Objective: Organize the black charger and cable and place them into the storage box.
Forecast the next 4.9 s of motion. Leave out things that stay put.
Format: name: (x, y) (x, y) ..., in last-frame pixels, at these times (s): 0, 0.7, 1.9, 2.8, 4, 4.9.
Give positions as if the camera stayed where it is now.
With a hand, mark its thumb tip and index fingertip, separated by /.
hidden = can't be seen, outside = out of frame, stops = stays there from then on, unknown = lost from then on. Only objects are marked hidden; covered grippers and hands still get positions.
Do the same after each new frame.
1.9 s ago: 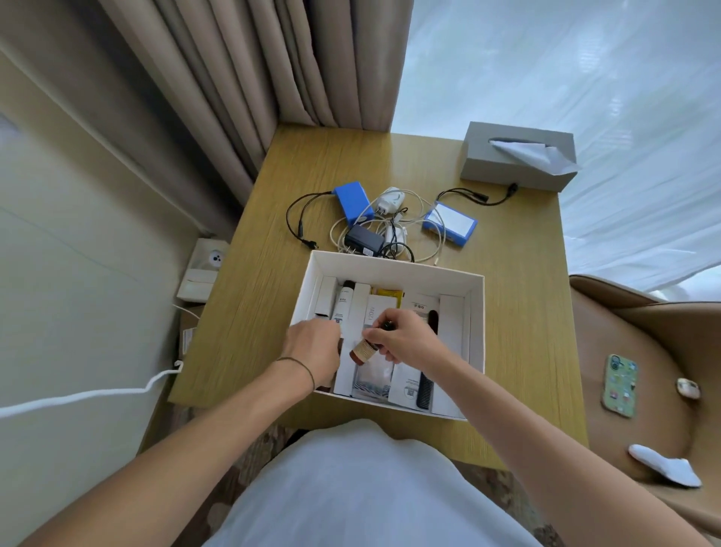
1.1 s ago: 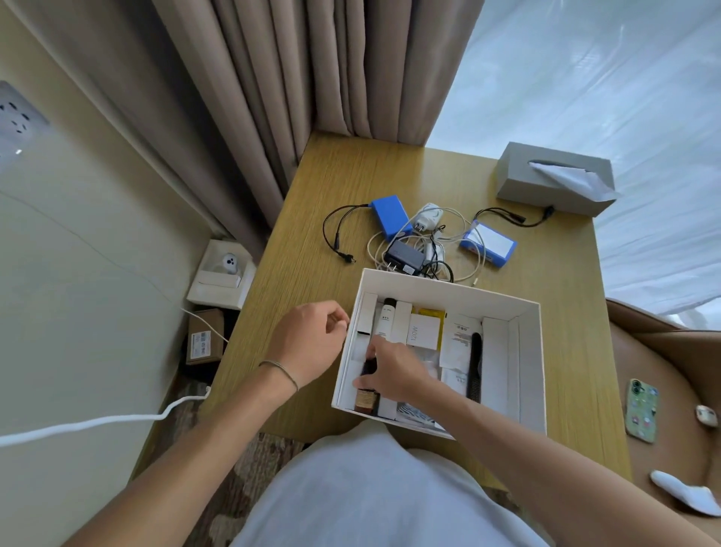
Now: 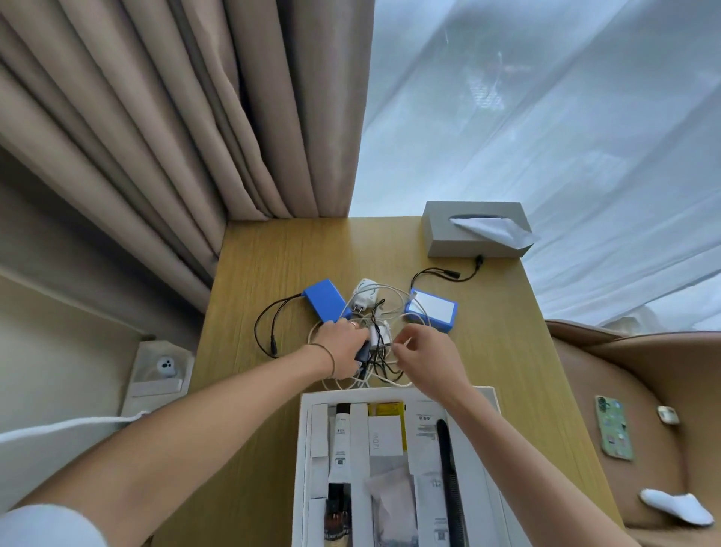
black charger with cable: (362, 348) (363, 329) (385, 359) (333, 437) (304, 348) (358, 379)
left hand: (357, 359)/(361, 343) (383, 343)/(365, 339) (352, 329)/(364, 303) (338, 408)/(363, 403) (274, 311)/(276, 285) (323, 352)/(329, 324)
right hand: (395, 344)/(392, 348) (396, 350)/(394, 322) (383, 438)/(383, 446) (555, 324)/(534, 305) (329, 494)/(341, 524) (339, 497)/(372, 517)

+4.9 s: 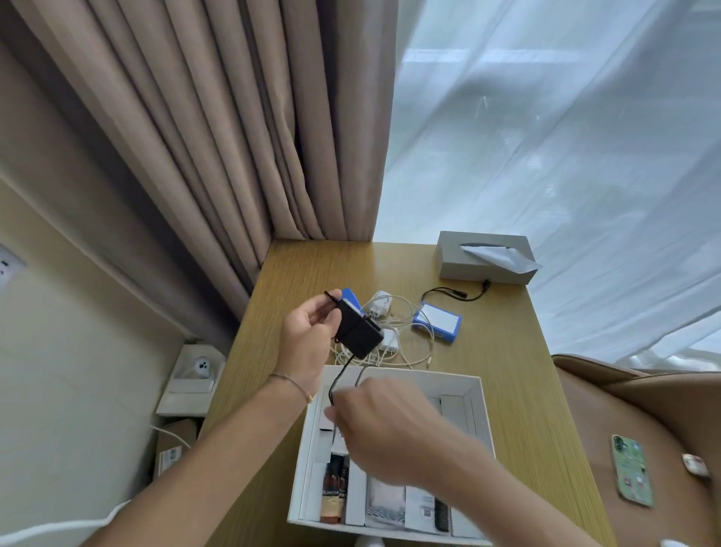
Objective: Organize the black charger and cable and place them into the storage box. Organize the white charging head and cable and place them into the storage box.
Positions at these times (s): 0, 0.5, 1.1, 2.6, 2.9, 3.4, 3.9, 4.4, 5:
black charger with cable: (357, 330) (371, 347) (368, 377) (391, 372) (402, 384) (389, 412) (335, 402) (336, 402) (345, 406)
left hand: (334, 316)/(341, 294) (350, 328)/(360, 307) (354, 351)/(366, 330) (377, 380)/(381, 350) (376, 394)/(382, 376) (326, 470)/(348, 460) (291, 434)/(306, 415) (291, 415)/(305, 400) (336, 334)/(349, 327)
right hand: (333, 400)/(356, 421) (405, 335)/(405, 357) (404, 349)/(412, 370) (410, 369)/(360, 394) (421, 367)/(371, 391) (387, 409)/(374, 408) (329, 400)/(334, 398) (336, 396)/(344, 391) (394, 334)/(384, 329)

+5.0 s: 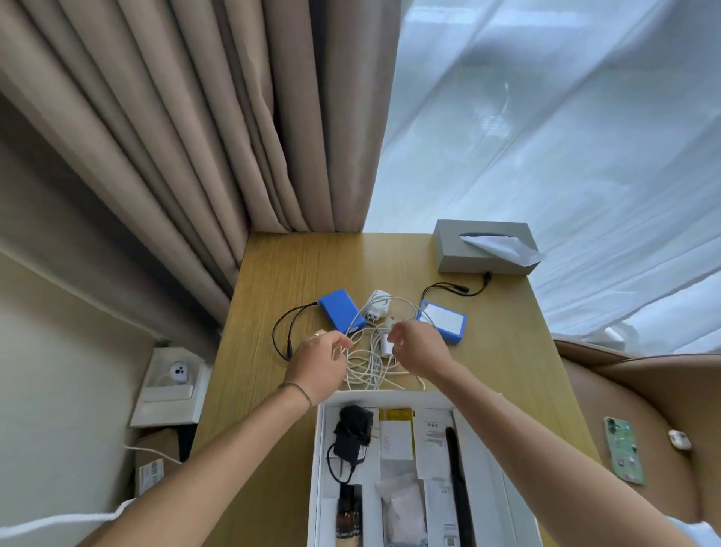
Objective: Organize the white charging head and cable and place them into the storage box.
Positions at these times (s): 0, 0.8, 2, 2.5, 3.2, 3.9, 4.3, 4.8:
small white charging head: (388, 344) (383, 326) (429, 334) (434, 369) (396, 428) (379, 421) stops
white travel plug adapter: (379, 306) (379, 306) (384, 294) (378, 276) (355, 373) (411, 503) (443, 523) (446, 515)
left hand: (338, 352)/(352, 343) (333, 309)/(345, 306) (396, 305)/(391, 295) (393, 274)/(390, 270) (370, 356)/(370, 358) (421, 475)/(416, 470) (445, 501)/(451, 478) (453, 463)/(457, 454)
right hand: (401, 345)/(389, 338) (378, 332)/(381, 315) (433, 337)/(432, 316) (439, 373)/(433, 353) (387, 431)/(402, 420) (426, 431)/(420, 413) (465, 457)/(454, 433) (476, 436)/(461, 417)

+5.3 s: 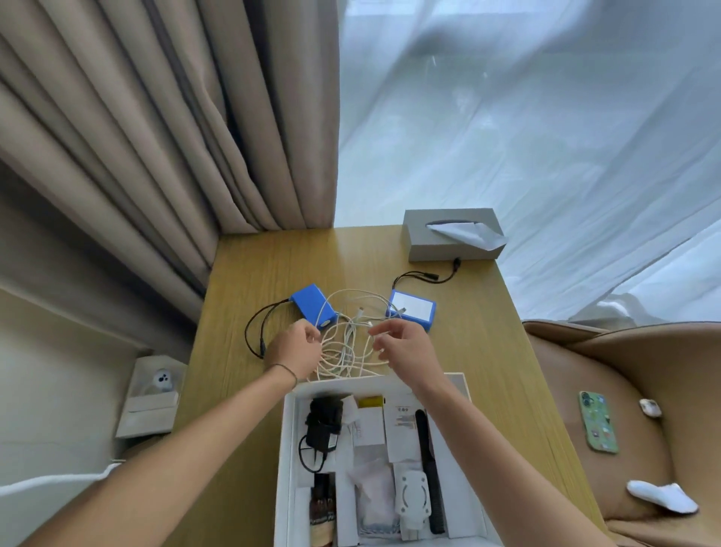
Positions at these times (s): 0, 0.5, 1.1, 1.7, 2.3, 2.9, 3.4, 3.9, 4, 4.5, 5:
white charging cable: (349, 329) (347, 322) (316, 312) (239, 310) (322, 336) (324, 368) (343, 390) (354, 418) (352, 419) (369, 409) (386, 435)
left hand: (310, 341)/(319, 338) (321, 315)/(316, 329) (306, 246)/(293, 282) (165, 207)/(178, 227) (357, 323)/(323, 365) (312, 339)/(349, 354) (327, 370)/(363, 384) (328, 404)/(347, 416) (304, 408)/(321, 422) (278, 436)/(292, 440) (304, 396)/(314, 394)
right hand: (382, 340)/(368, 335) (378, 345)/(364, 333) (282, 334)/(343, 229) (322, 322)/(337, 350) (334, 303)/(363, 333) (331, 399)/(334, 432) (335, 466)/(367, 343) (377, 443)/(367, 458) (384, 436)/(390, 455) (401, 408)/(395, 388) (380, 399)/(372, 373)

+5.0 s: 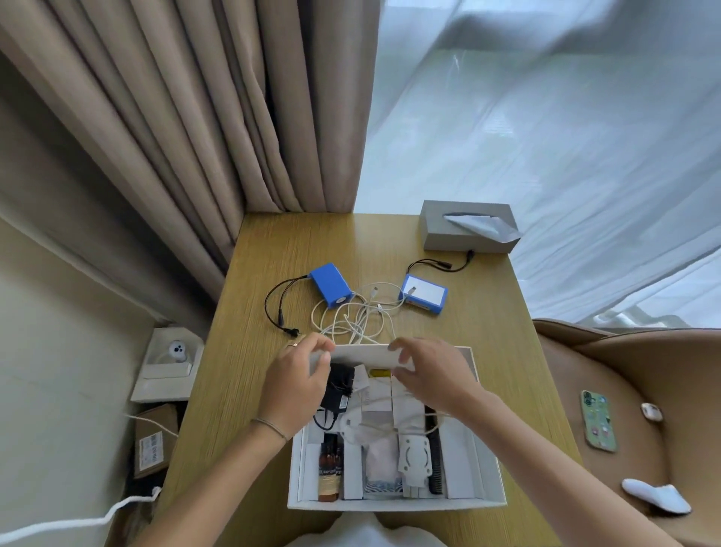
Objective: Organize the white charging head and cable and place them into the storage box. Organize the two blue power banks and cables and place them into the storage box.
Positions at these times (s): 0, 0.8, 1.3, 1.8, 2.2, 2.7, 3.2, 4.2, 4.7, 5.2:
blue power bank with white label: (424, 293) (418, 288) (434, 264) (475, 258) (456, 351) (452, 428) (448, 453) stops
left hand: (324, 353)/(334, 352) (369, 292)/(378, 294) (366, 266)/(386, 263) (419, 217)/(415, 244) (385, 312)/(384, 332) (384, 380)/(385, 404) (372, 402)/(376, 427) (350, 415)/(360, 412) (337, 359)/(345, 361) (272, 310)/(281, 305)
right hand: (393, 365)/(387, 342) (429, 302)/(428, 282) (425, 285)/(434, 256) (494, 253)/(453, 246) (448, 347)/(442, 342) (425, 417)/(439, 405) (421, 448)/(433, 422) (446, 443)/(450, 413) (381, 344)/(380, 342) (330, 283)/(334, 263)

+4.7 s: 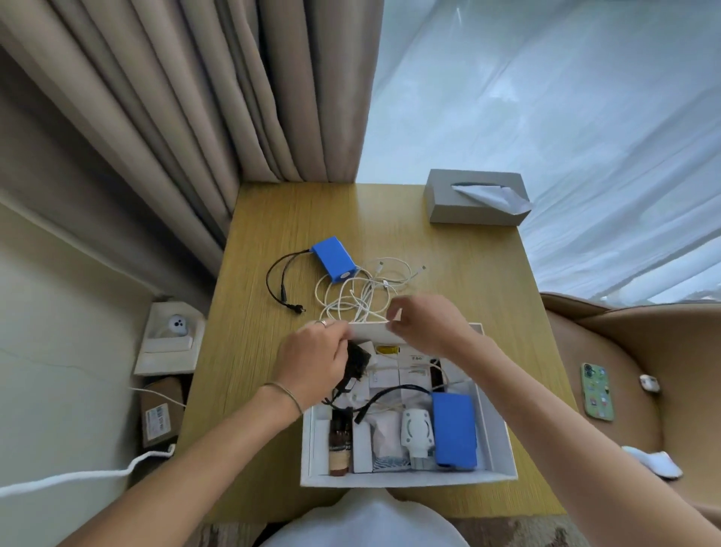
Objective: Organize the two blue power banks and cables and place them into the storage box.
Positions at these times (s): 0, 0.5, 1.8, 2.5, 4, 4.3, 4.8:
white charging cable: (360, 292) (360, 292) (360, 292) (360, 292) (358, 285) (351, 289) (377, 259)
blue power bank: (335, 258) (330, 256) (367, 264) (401, 359) (413, 367) stops
left hand: (344, 338)/(351, 339) (273, 287)/(282, 281) (281, 212)/(286, 243) (360, 372)/(368, 382) (333, 299)/(340, 307) (319, 282)/(336, 282) (417, 249)/(415, 266)
right hand: (388, 321)/(387, 319) (332, 258)/(336, 237) (342, 271)/(366, 229) (420, 376)/(396, 329) (371, 301)/(372, 294) (358, 279)/(358, 285) (381, 218)/(383, 218)

